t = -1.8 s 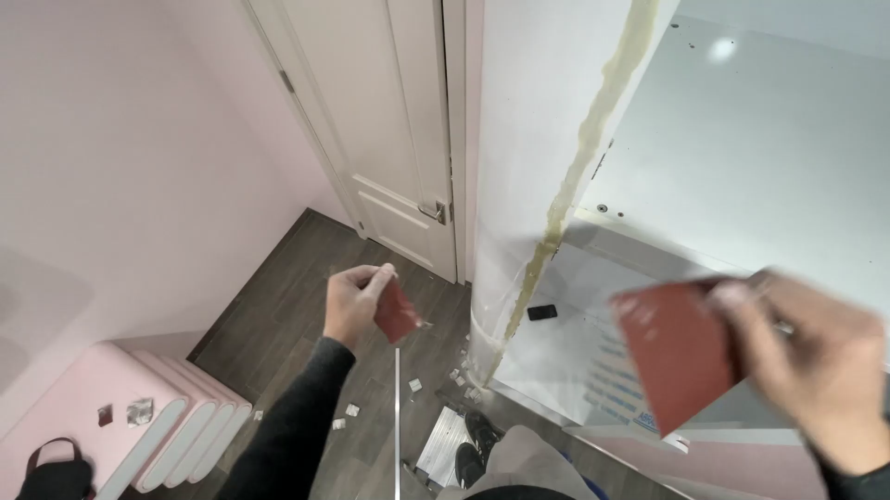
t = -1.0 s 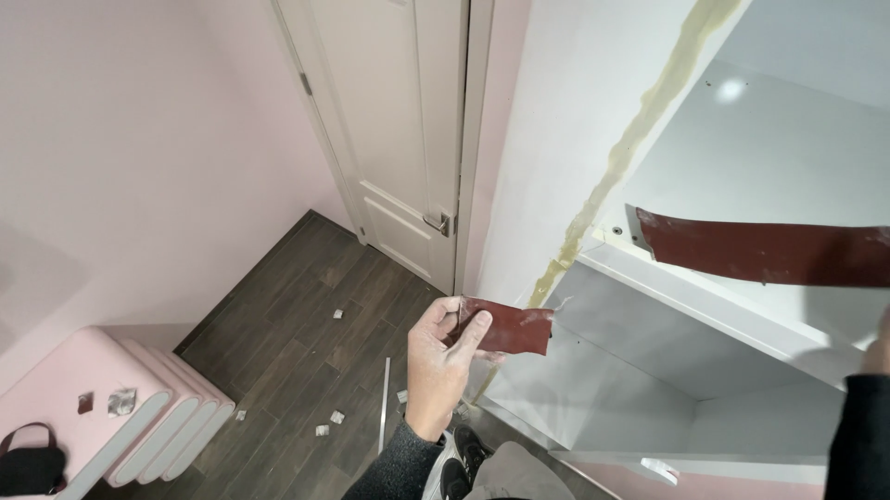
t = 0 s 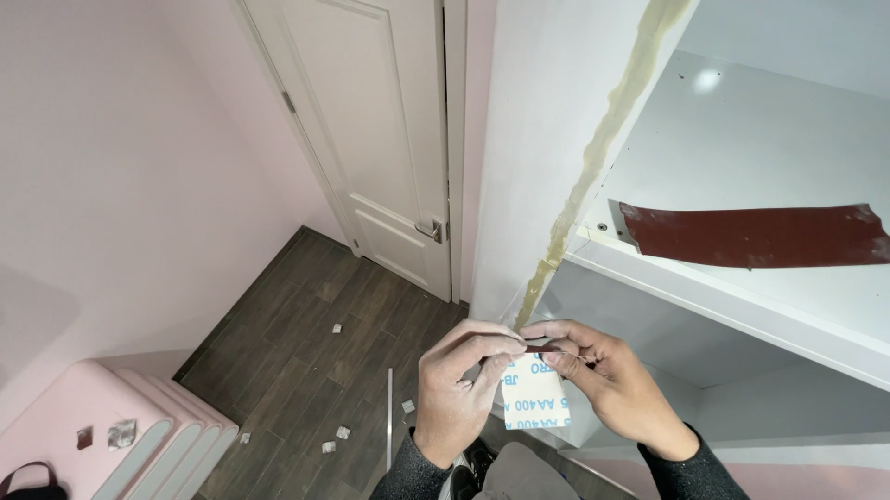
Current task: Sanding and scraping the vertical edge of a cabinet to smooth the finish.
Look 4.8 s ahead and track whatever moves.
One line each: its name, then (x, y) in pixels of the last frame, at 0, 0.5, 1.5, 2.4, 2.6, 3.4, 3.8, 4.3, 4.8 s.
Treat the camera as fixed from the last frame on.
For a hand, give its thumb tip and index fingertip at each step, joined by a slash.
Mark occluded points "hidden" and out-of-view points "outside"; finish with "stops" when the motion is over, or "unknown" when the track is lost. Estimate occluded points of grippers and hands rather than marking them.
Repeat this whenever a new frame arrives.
small red sandpaper piece: (535, 387) (525, 383) (564, 418) (565, 313) (609, 259) (722, 84) (669, 112) (647, 145) (616, 153)
left hand: (511, 345)/(520, 347) (520, 341)/(516, 330) (563, 367)/(560, 368) (544, 296)/(542, 299) (564, 288)/(556, 269) (600, 207)/(588, 174) outside outside outside
right hand: (545, 353)/(519, 338) (551, 366)/(526, 337) (571, 367)/(541, 369) (559, 296)/(554, 307) (610, 251)/(604, 242) (684, 66)/(694, 68) (640, 100)/(666, 92) (609, 135)/(630, 143) (602, 136)/(621, 144)

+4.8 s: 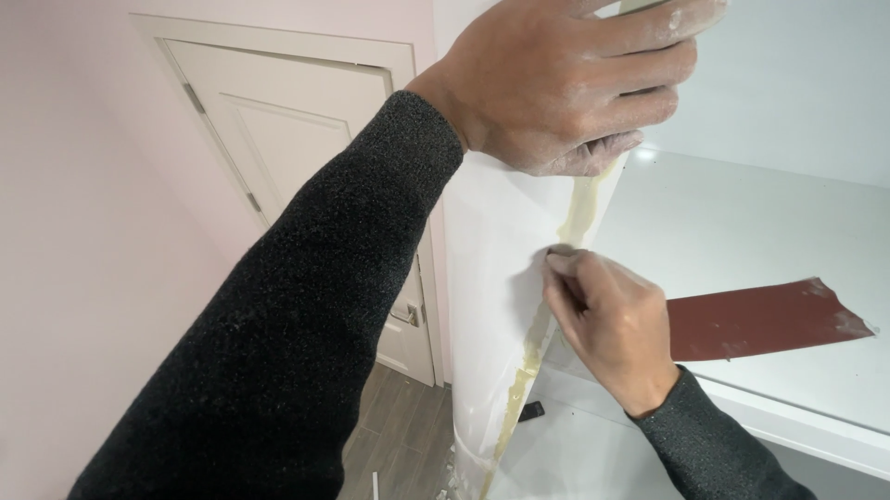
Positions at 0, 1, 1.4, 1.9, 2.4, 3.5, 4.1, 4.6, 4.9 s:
small red sandpaper piece: (569, 283) (572, 295) (576, 295) (561, 285) (607, 267) (591, 264) (630, 258) (603, 239) (588, 244)
left hand: (647, 114)/(640, 89) (641, 109)/(641, 86) (641, 113)/(648, 83) (635, 114)/(653, 80) (644, 108)/(652, 86) (645, 102)/(644, 88) (647, 106)/(647, 89) (641, 106)/(645, 85) (641, 134)/(650, 89)
right hand: (551, 267)/(572, 273) (550, 283)/(567, 290) (554, 285)/(568, 290) (551, 270)/(559, 266) (561, 264)/(570, 262) (573, 248)/(584, 254) (605, 232)/(626, 252) (584, 221)/(605, 226) (577, 232)/(596, 244)

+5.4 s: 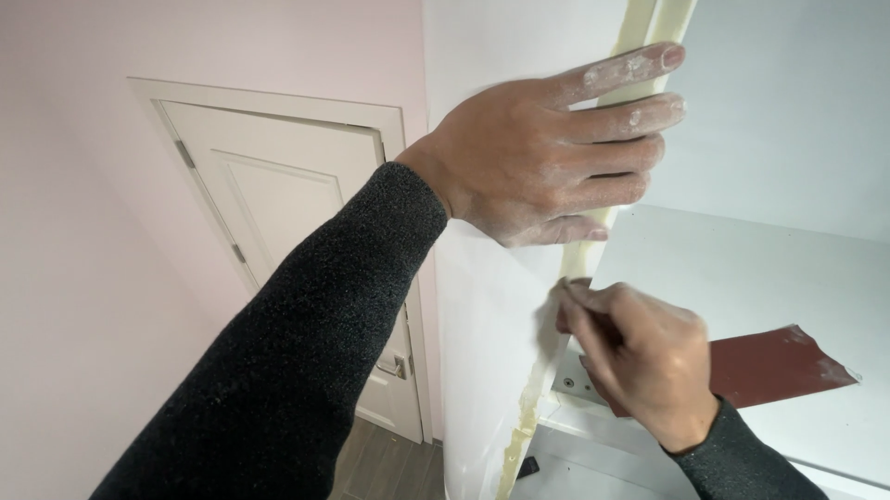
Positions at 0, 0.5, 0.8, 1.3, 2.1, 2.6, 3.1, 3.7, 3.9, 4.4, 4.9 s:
small red sandpaper piece: (587, 312) (580, 338) (547, 361) (546, 371) (593, 474) (611, 401) (604, 370) (576, 404) (570, 417) (553, 391) (527, 408)
left hand: (620, 236)/(626, 164) (593, 269)/(636, 162) (595, 273)/(629, 162) (577, 307)/(632, 223) (556, 331)/(574, 323) (569, 370)/(566, 325) (591, 369)/(574, 321) (572, 356)/(576, 340) (564, 347)/(576, 338) (551, 351)/(563, 348) (551, 343)/(568, 346)
right hand: (551, 321)/(563, 321) (549, 332)/(565, 337) (540, 349)/(558, 362) (534, 357)/(557, 382) (586, 449)/(578, 443) (595, 396)/(587, 360) (593, 353)/(589, 341) (569, 391)/(572, 382) (551, 399)/(559, 388) (542, 377)/(551, 380) (524, 391)/(531, 392)

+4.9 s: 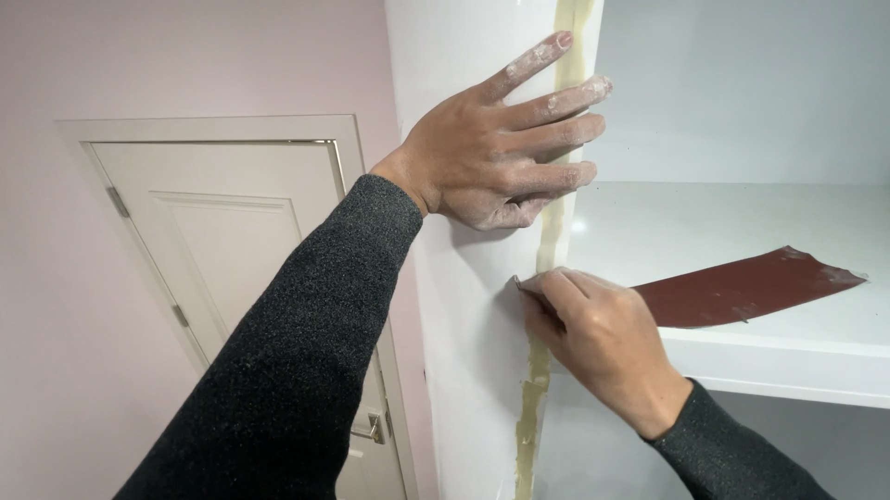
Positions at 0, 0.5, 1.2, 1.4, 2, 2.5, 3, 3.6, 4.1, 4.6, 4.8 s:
small red sandpaper piece: (542, 307) (552, 280) (576, 269) (572, 273) (537, 298) (560, 270) (582, 263) (554, 284) (586, 268) (555, 285) (546, 285)
left hand: (561, 177)/(583, 169) (563, 173)/(581, 168) (559, 168)/(582, 167) (560, 169)/(581, 166) (552, 175)/(583, 169) (552, 174)/(583, 170) (550, 175)/(580, 168) (553, 173)/(579, 168) (551, 173)/(581, 169) (548, 175)/(581, 168) (543, 176)/(581, 169)
right hand: (535, 285)/(543, 285) (544, 262)/(558, 274) (539, 265)/(559, 283) (539, 268)/(555, 282) (530, 269)/(552, 291) (537, 257)/(563, 280) (542, 257)/(559, 274) (539, 259)/(560, 285) (546, 251)/(567, 271) (542, 258)/(562, 275) (536, 258)/(556, 278)

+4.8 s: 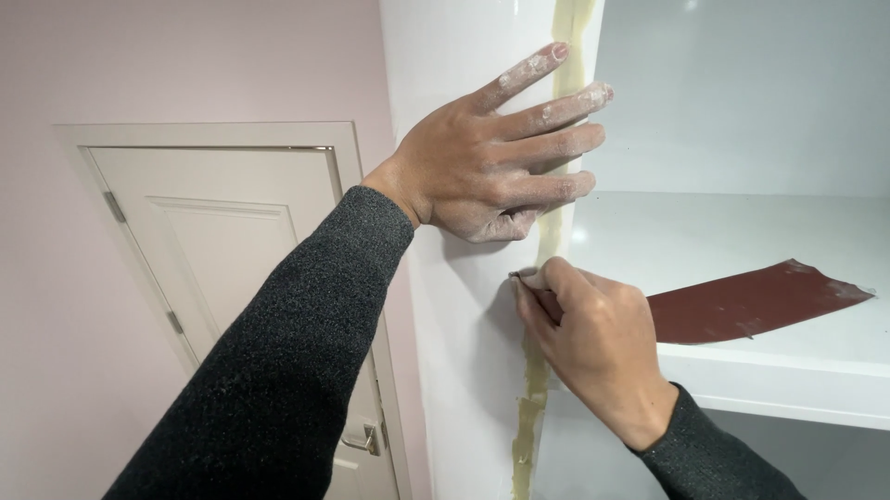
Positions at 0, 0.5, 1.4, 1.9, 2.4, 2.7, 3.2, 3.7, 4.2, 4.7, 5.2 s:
small red sandpaper piece: (544, 300) (563, 282) (586, 254) (572, 266) (558, 312) (563, 299) (555, 267) (552, 296) (549, 292) (563, 258) (560, 306)
right hand: (533, 272)/(554, 292) (542, 255)/(575, 287) (568, 230)/(613, 283) (552, 242)/(594, 295) (540, 276)/(592, 321) (548, 265)/(600, 314) (541, 244)/(593, 295) (539, 265)/(596, 317) (539, 258)/(590, 307) (557, 234)/(609, 292) (556, 269)/(603, 321)

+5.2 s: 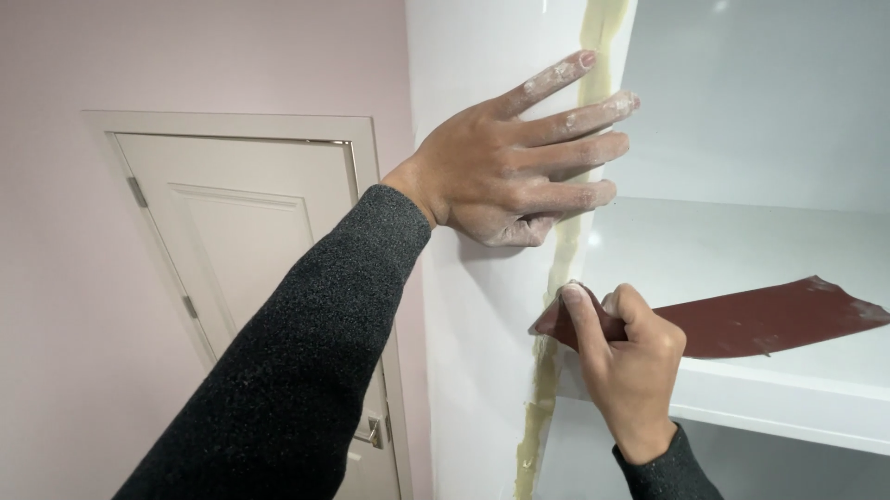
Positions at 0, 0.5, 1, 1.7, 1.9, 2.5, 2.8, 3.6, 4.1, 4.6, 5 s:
small red sandpaper piece: (576, 318) (575, 266) (583, 287) (569, 278) (563, 290) (563, 313) (617, 339) (546, 452) (508, 305) (552, 296) (543, 285)
left hand: (574, 190)/(600, 189) (574, 200)/(599, 190) (573, 196)/(600, 190) (583, 191)/(607, 189) (597, 188)/(615, 192) (609, 164)/(627, 175) (533, 324)/(522, 291) (589, 433)/(578, 426) (521, 291)/(536, 279) (555, 270)/(562, 271) (541, 266)/(551, 269)
right hand: (573, 280)/(619, 336) (572, 242)/(622, 297) (570, 256)/(624, 312) (557, 258)/(610, 315) (551, 266)/(602, 318) (554, 286)/(606, 333) (641, 300)/(643, 339) (567, 428)/(530, 425) (663, 153)/(671, 181) (638, 201)/(651, 228) (600, 231)/(622, 255)

